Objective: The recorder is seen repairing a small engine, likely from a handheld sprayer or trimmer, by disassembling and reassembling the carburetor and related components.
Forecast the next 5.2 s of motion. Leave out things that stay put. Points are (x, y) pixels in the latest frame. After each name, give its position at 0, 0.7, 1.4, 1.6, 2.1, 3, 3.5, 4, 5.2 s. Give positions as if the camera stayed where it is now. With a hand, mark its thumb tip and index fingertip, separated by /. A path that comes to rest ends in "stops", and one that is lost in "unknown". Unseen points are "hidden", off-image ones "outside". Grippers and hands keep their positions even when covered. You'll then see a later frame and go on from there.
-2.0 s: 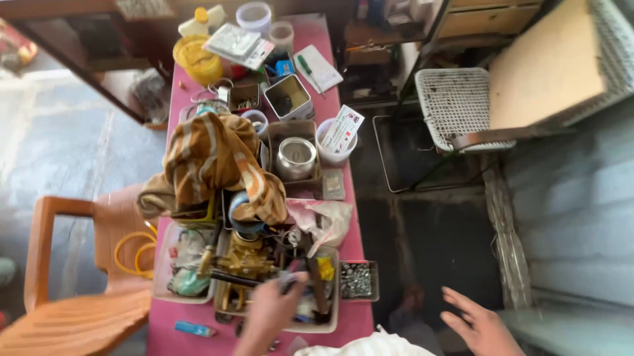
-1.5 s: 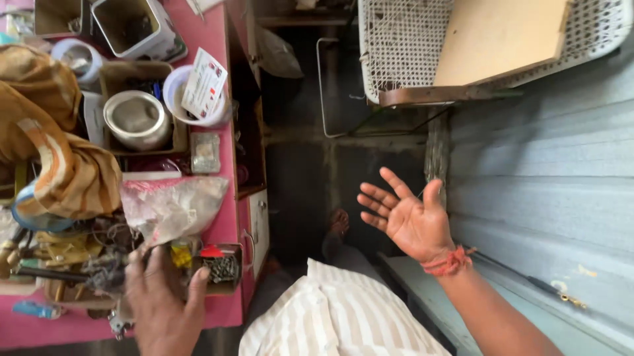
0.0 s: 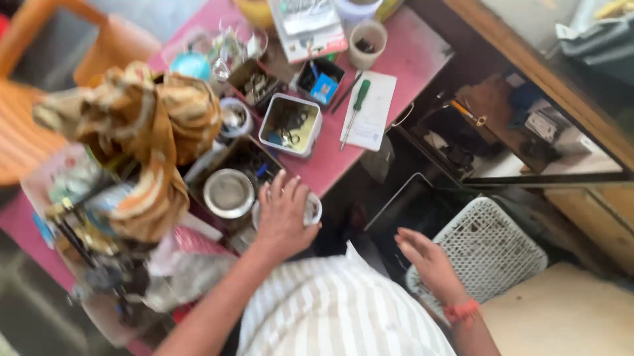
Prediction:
white printed card: (308, 210) (434, 75) (406, 71) stops
left hand: (319, 228)/(309, 189) (297, 195)/(258, 157) (241, 217)/(228, 203) (236, 210)/(224, 195) (230, 210)/(219, 197) (244, 209)/(242, 191) (263, 209)/(261, 206) (266, 205)/(270, 197) (260, 208)/(272, 202)
right hand: (404, 248)/(402, 234) (458, 98)/(458, 99) (369, 123)/(366, 116) (294, 202)/(282, 195) (286, 229)/(279, 225) (289, 207)/(278, 193) (278, 214)/(275, 186) (287, 220)/(279, 200) (289, 194)/(286, 206)

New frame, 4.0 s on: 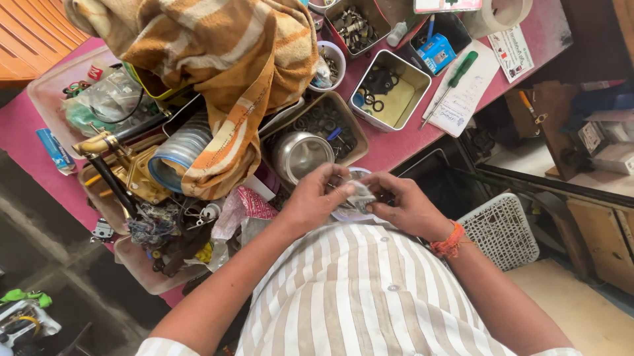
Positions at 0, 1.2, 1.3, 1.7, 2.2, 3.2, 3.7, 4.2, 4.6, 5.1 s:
small clear plastic bag of parts: (358, 195) (362, 189) (363, 189) (363, 191) (349, 189) (353, 188) (357, 178) (362, 183) (362, 185) (365, 192)
left hand: (352, 188)/(351, 178) (361, 200)/(367, 191) (358, 200)/(363, 195) (359, 195)/(362, 190) (344, 188)/(344, 188) (354, 176)/(332, 163) (356, 190)/(349, 191) (361, 192)/(355, 193) (360, 196)/(354, 195) (367, 201)/(364, 198)
right hand: (370, 209)/(360, 183) (384, 184)/(374, 194) (387, 183)/(375, 191) (389, 186)/(379, 183) (371, 186)/(363, 183) (369, 184)/(365, 185) (364, 197)/(366, 189) (378, 187)/(381, 180) (374, 191)/(374, 179) (373, 193)/(373, 188)

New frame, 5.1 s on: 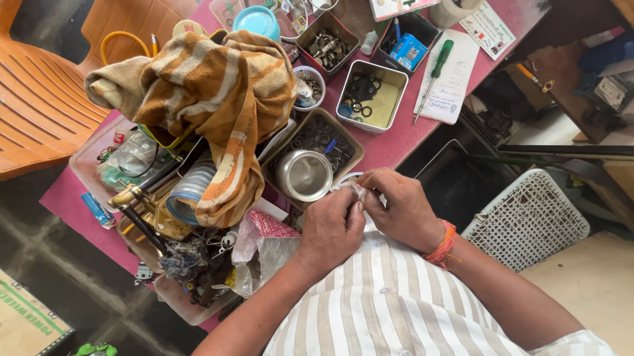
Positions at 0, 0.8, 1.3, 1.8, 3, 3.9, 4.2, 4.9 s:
left hand: (358, 201)/(354, 199) (348, 203)/(339, 200) (345, 199)/(344, 192) (352, 199)/(345, 195) (321, 189)/(329, 179) (303, 185)/(309, 178) (296, 184)/(304, 181) (273, 160)/(307, 154)
right hand: (365, 193)/(363, 188) (369, 202)/(357, 180) (369, 200)/(367, 191) (366, 206)/(354, 198) (348, 171)/(340, 160) (321, 147)/(325, 146) (323, 147)/(324, 141) (308, 177)/(301, 164)

